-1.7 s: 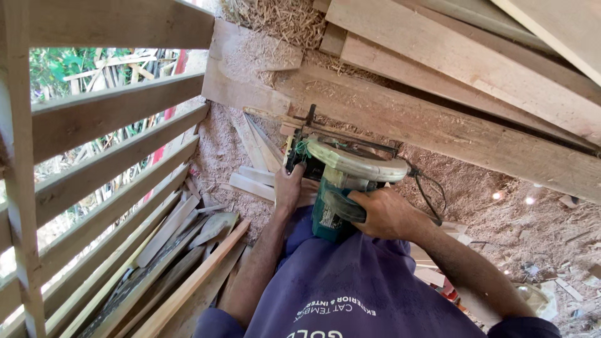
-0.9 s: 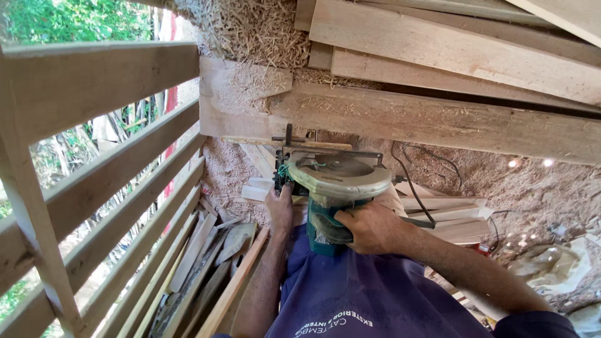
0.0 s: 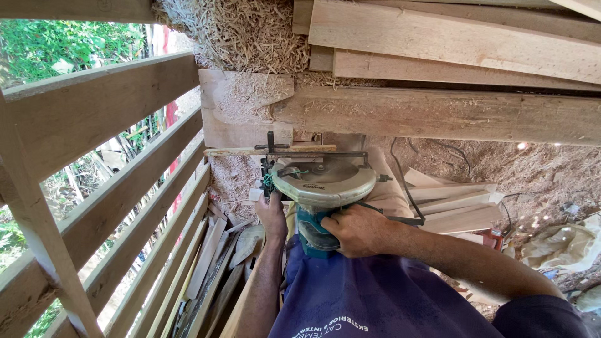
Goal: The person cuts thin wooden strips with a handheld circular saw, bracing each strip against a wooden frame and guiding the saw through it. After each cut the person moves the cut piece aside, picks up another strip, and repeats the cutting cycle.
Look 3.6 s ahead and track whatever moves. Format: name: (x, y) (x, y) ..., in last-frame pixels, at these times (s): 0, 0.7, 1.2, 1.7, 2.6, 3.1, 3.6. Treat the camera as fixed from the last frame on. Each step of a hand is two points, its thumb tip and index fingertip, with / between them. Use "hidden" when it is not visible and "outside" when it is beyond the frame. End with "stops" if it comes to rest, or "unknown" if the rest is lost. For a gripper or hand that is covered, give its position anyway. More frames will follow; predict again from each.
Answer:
green handheld circular saw: (319, 190) (261, 188) (394, 208) (534, 213) (514, 97) (458, 93) (445, 97)
short pale wooden strip: (302, 146) (302, 146) (302, 146) (302, 128) (329, 184) (321, 215) (323, 246)
left hand: (276, 192)/(279, 199) (226, 187)/(233, 194) (278, 180)/(288, 180) (321, 141)/(300, 125) (387, 220)/(362, 223) (378, 236)/(358, 245) (342, 268)/(348, 266)
right hand: (343, 242)/(332, 227) (280, 237)/(275, 226) (404, 261)/(402, 239) (531, 233)/(536, 228) (536, 118)/(536, 95) (479, 109)/(473, 92) (469, 114)/(464, 103)

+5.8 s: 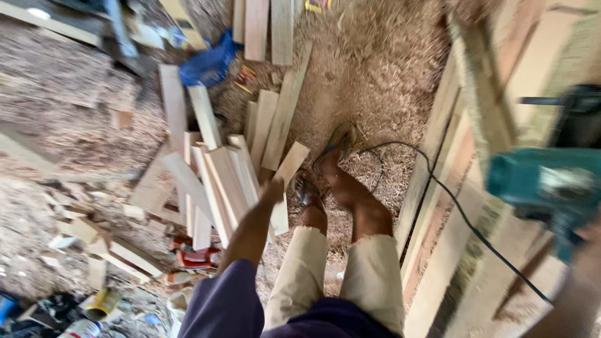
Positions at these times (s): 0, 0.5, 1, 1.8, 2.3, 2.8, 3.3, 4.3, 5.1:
green handheld circular saw: hidden (587, 180) (559, 187) (522, 197) (540, 211) (537, 218) (533, 212) (521, 201) (500, 46)
short pale wooden strip: (288, 169) (274, 225) (437, 17) outside outside outside outside outside outside
left hand: (284, 188)/(280, 173) (264, 234)/(246, 219) (394, 26)/(369, 29) outside outside outside outside outside outside

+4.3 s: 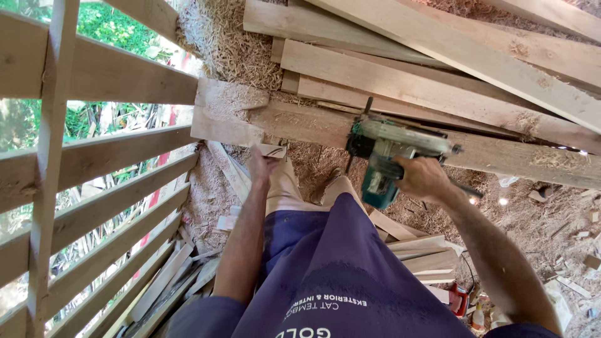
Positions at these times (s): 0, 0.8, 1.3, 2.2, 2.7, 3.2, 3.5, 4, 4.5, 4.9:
green handheld circular saw: (393, 157) (316, 186) (309, 189) (291, 192) (281, 191) (259, 186) (226, 180) (347, 187) (426, 238) (427, 231)
left hand: (256, 140)/(271, 146) (281, 182)/(281, 189) (275, 185)/(275, 193) (253, 192)/(253, 202) (243, 191)/(243, 201) (225, 185)/(226, 193) (194, 181)/(199, 187) (251, 153)/(263, 163) (274, 155)/(265, 160) (269, 172)/(273, 162)
right hand: (398, 182)/(394, 169) (323, 220)/(320, 203) (320, 222)/(316, 206) (298, 231)/(292, 213) (289, 230)/(283, 214) (266, 222)/(260, 206) (237, 219)/(230, 204) (355, 235)/(355, 214) (424, 263)/(432, 256) (427, 261)/(433, 253)

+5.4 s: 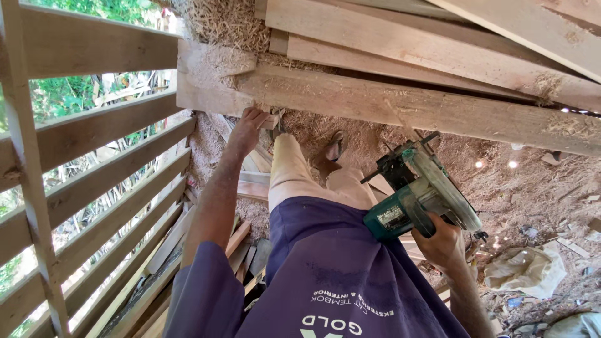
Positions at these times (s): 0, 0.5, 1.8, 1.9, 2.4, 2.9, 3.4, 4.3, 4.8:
green handheld circular saw: (418, 192) (337, 153) (299, 154) (297, 155) (286, 160) (275, 160) (259, 160) (257, 154) (413, 240)
short pale wooden strip: (269, 122) (263, 120) (263, 120) (263, 120) (263, 120) (263, 120) (263, 120) (275, 143) (283, 156)
left hand: (260, 126)/(269, 111) (290, 147)/(281, 138) (262, 153)/(264, 157) (260, 154)/(263, 158) (247, 161)/(249, 163) (237, 160)/(240, 162) (224, 161)/(228, 163) (221, 142)/(207, 120) (285, 117)/(273, 91)
right hand: (416, 228)/(422, 218) (345, 191)/(343, 174) (308, 189)/(305, 175) (306, 191)/(303, 177) (295, 201)/(288, 183) (286, 201)/(277, 185) (268, 198)/(261, 183) (271, 217)/(270, 200) (390, 261)/(400, 245)

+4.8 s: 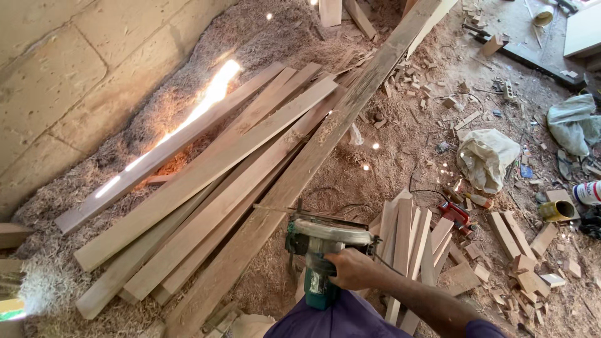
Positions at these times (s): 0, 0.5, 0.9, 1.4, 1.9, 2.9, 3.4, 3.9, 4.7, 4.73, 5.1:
green handheld circular saw: (324, 252) (325, 241) (307, 225) (301, 222) (311, 223) (328, 236) (322, 237) (300, 238) (246, 300) stops
short pale wooden strip: (224, 326) outside outside outside outside (204, 330) (195, 328) (195, 328) (188, 333) stops
left hand: (188, 307)/(173, 304) outside outside outside outside (196, 326)/(203, 320) (182, 323)/(194, 320) (184, 323)/(193, 320) (230, 333)/(238, 334) (231, 333)/(239, 335) (229, 337)/outside
right hand: (332, 279)/(327, 263) (335, 259)/(328, 242) (318, 235)/(315, 225) (311, 229)/(309, 220) (322, 229)/(327, 225) (340, 246)/(342, 243) (336, 248)/(336, 241) (320, 253)/(318, 245) (263, 311)/(251, 306) stops

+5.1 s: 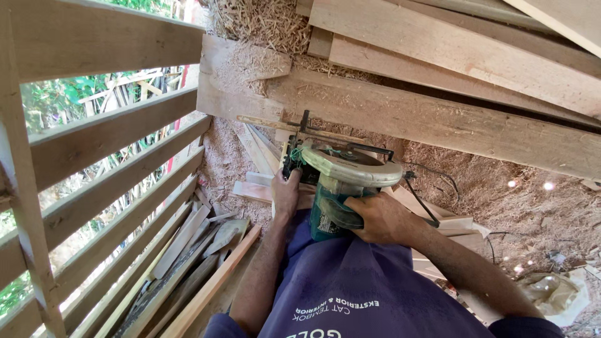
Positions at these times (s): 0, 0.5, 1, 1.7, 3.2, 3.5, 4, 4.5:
green handheld circular saw: (342, 180) (324, 179) (311, 177) (296, 176) (466, 257) (467, 263) (462, 240) (357, 181)
short pale wooden strip: (284, 135) (284, 135) (284, 135) (284, 135) (304, 142) (302, 150) (299, 140) (292, 135)
left hand: (297, 170)/(296, 172) (280, 170)/(281, 172) (268, 171)/(270, 176) (252, 173)/(255, 176) (294, 114)/(292, 123) (296, 149)/(295, 142) (291, 142)/(302, 130) (307, 168)/(305, 166)
right hand: (352, 227)/(350, 209) (332, 224)/(331, 208) (320, 231)/(315, 207) (301, 231)/(297, 209) (453, 290)/(464, 278) (457, 296)/(464, 285) (447, 281)/(459, 262) (366, 229)/(364, 211)

